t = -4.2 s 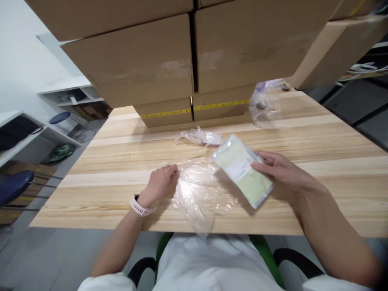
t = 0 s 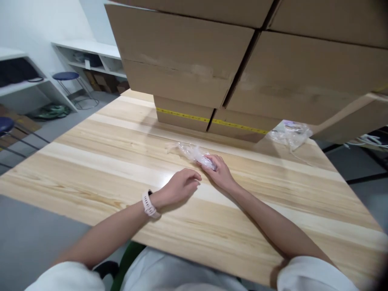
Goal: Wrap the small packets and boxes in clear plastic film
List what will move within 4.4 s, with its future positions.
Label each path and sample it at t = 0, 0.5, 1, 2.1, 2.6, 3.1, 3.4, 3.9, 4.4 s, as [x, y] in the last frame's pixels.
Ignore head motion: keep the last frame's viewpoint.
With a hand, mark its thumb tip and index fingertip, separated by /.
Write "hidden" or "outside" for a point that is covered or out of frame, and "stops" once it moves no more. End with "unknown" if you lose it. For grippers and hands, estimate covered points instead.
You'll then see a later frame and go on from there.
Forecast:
red and white sachets: [207, 162] [193, 173] [177, 161] [188, 182] [189, 181] [190, 184] [194, 188] [197, 191] [202, 193]
clear plastic film sheet: [194, 154] [200, 178] [182, 174] [212, 189] [240, 194] [226, 190] [228, 202] [229, 198] [213, 200]
left hand: [198, 184]/[202, 183] [188, 162]/[195, 165] [175, 151]/[178, 149] [192, 168]/[195, 171] [193, 169]/[195, 170] [196, 179]/[198, 173] [198, 181]/[201, 176] [190, 168]/[201, 174] [194, 173]/[192, 173]
right hand: [202, 166]/[203, 159] [202, 184]/[207, 181] [218, 208]/[218, 202] [258, 167]/[249, 167] [336, 149]/[327, 153] [253, 170]/[255, 166] [189, 199]/[194, 190] [193, 201]/[189, 180] [197, 207]/[188, 176]

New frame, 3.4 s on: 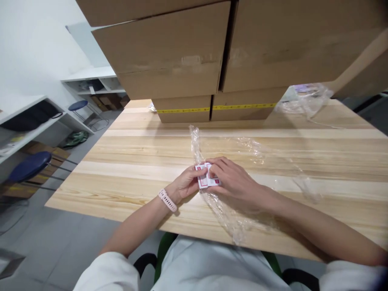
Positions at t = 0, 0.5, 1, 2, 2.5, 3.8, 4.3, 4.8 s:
red and white sachets: [207, 175] [210, 178] [215, 178] [252, 144] stops
clear plastic film sheet: [242, 182] [244, 178] [227, 183] [196, 187] [244, 174] hidden [267, 155] [240, 160]
left hand: [209, 169]/[212, 164] [199, 158]/[211, 162] [204, 162]/[202, 162] [188, 153]/[186, 154] [192, 153]/[183, 157] [206, 163]/[201, 166] [209, 165]/[204, 170] [208, 166]/[203, 170]
right hand: [205, 187]/[208, 178] [209, 188]/[200, 169] [213, 192]/[198, 164] [216, 170]/[215, 171] [299, 165]/[300, 154] unknown

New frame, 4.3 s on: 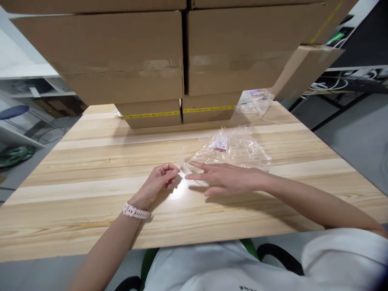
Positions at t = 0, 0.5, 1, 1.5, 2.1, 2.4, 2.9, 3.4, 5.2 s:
red and white sachets: [220, 142] [220, 143] [208, 151] [186, 187] [193, 183] [226, 142] [246, 105] [246, 110] hidden
clear plastic film sheet: [230, 154] [212, 159] [196, 162] [179, 180] [196, 197] [228, 148] [250, 100] [247, 106] [247, 106]
left hand: [182, 170]/[178, 174] [182, 170]/[178, 175] [185, 171]/[196, 169] [187, 177]/[190, 171] [196, 189]/[194, 174] [193, 186]/[185, 159] [188, 183]/[192, 168] [189, 187]/[196, 178] [89, 141]/[91, 144]
right hand: [205, 192]/[188, 182] [219, 152]/[223, 144] [204, 161]/[210, 152] [184, 201]/[177, 176] [191, 189]/[185, 174] [227, 143]/[228, 142] [248, 107]/[256, 104] [252, 108]/[263, 103] [133, 171]/[129, 172]

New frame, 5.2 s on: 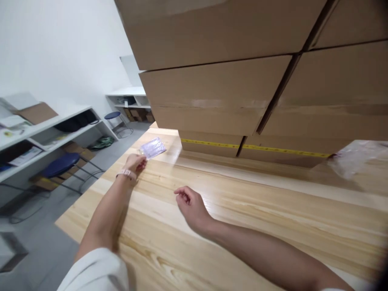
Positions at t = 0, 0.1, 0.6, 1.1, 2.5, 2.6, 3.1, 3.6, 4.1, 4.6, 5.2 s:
purple packet with gold snack packet: [153, 148] [147, 161] [197, 204] [235, 233] [227, 223] [235, 234] [232, 227] [230, 219] [237, 243] [239, 263] [250, 241]
clear plastic film sheet: [151, 149] [145, 162] [197, 222] outside outside outside outside [267, 278] outside outside outside
left hand: [149, 151]/[150, 153] [142, 173]/[139, 176] [186, 202]/[180, 204] [219, 202]/[224, 208] [214, 199]/[211, 193] [223, 208]/[219, 200] [205, 190]/[216, 196] unknown
right hand: [177, 197]/[173, 195] [178, 195]/[174, 192] [201, 205]/[199, 187] [237, 260]/[233, 246] [309, 266]/[296, 241] [276, 263]/[265, 228] [247, 259]/[235, 249] [250, 231]/[248, 220] [252, 240]/[250, 235] [270, 226]/[275, 226] [291, 233]/[289, 210]

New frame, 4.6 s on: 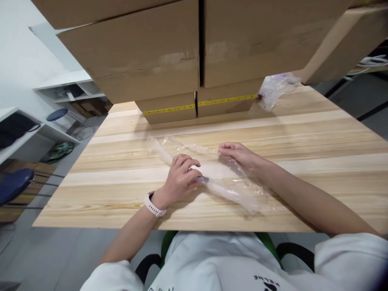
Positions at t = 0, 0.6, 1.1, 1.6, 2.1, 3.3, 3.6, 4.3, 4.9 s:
purple packet with gold snack packet: [197, 175] [204, 163] [204, 165] [203, 173] [188, 176] [198, 170] [213, 154] [152, 174] [203, 179]
clear plastic film sheet: [218, 174] [226, 176] [230, 178] [227, 173] [222, 169] [222, 185] [222, 185] [223, 170] [242, 187]
left hand: [203, 177]/[201, 177] [198, 164]/[206, 167] [206, 172]/[215, 169] [195, 175]/[196, 180] [164, 177]/[173, 181] [194, 183]/[188, 152] [187, 176]/[182, 151] [155, 162]/[156, 165] [210, 170]/[206, 169]
right hand: [216, 150]/[223, 152] [233, 152]/[233, 141] [239, 151]/[235, 148] [240, 151]/[236, 148] [247, 147]/[244, 142] [194, 168]/[193, 161] [211, 152]/[210, 146] [207, 230]/[194, 209] [274, 166]/[275, 170]

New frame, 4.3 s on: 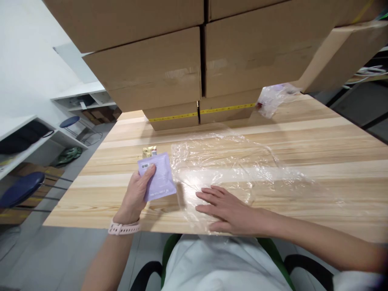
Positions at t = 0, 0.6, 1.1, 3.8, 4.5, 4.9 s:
purple packet with gold snack packet: [157, 175] [204, 181] [201, 180] hidden hidden hidden
clear plastic film sheet: [224, 174] [244, 192] [198, 156] hidden hidden hidden
left hand: [160, 165]/[160, 168] [212, 174]/[208, 173] [203, 172]/[203, 166] [186, 159]/[189, 161] [156, 119]/[152, 115] [143, 132]/[144, 127]
right hand: [209, 233]/[196, 212] [275, 171]/[277, 176] [186, 172]/[177, 164] [207, 156]/[206, 151] [171, 174]/[167, 174] [171, 174]/[166, 176]

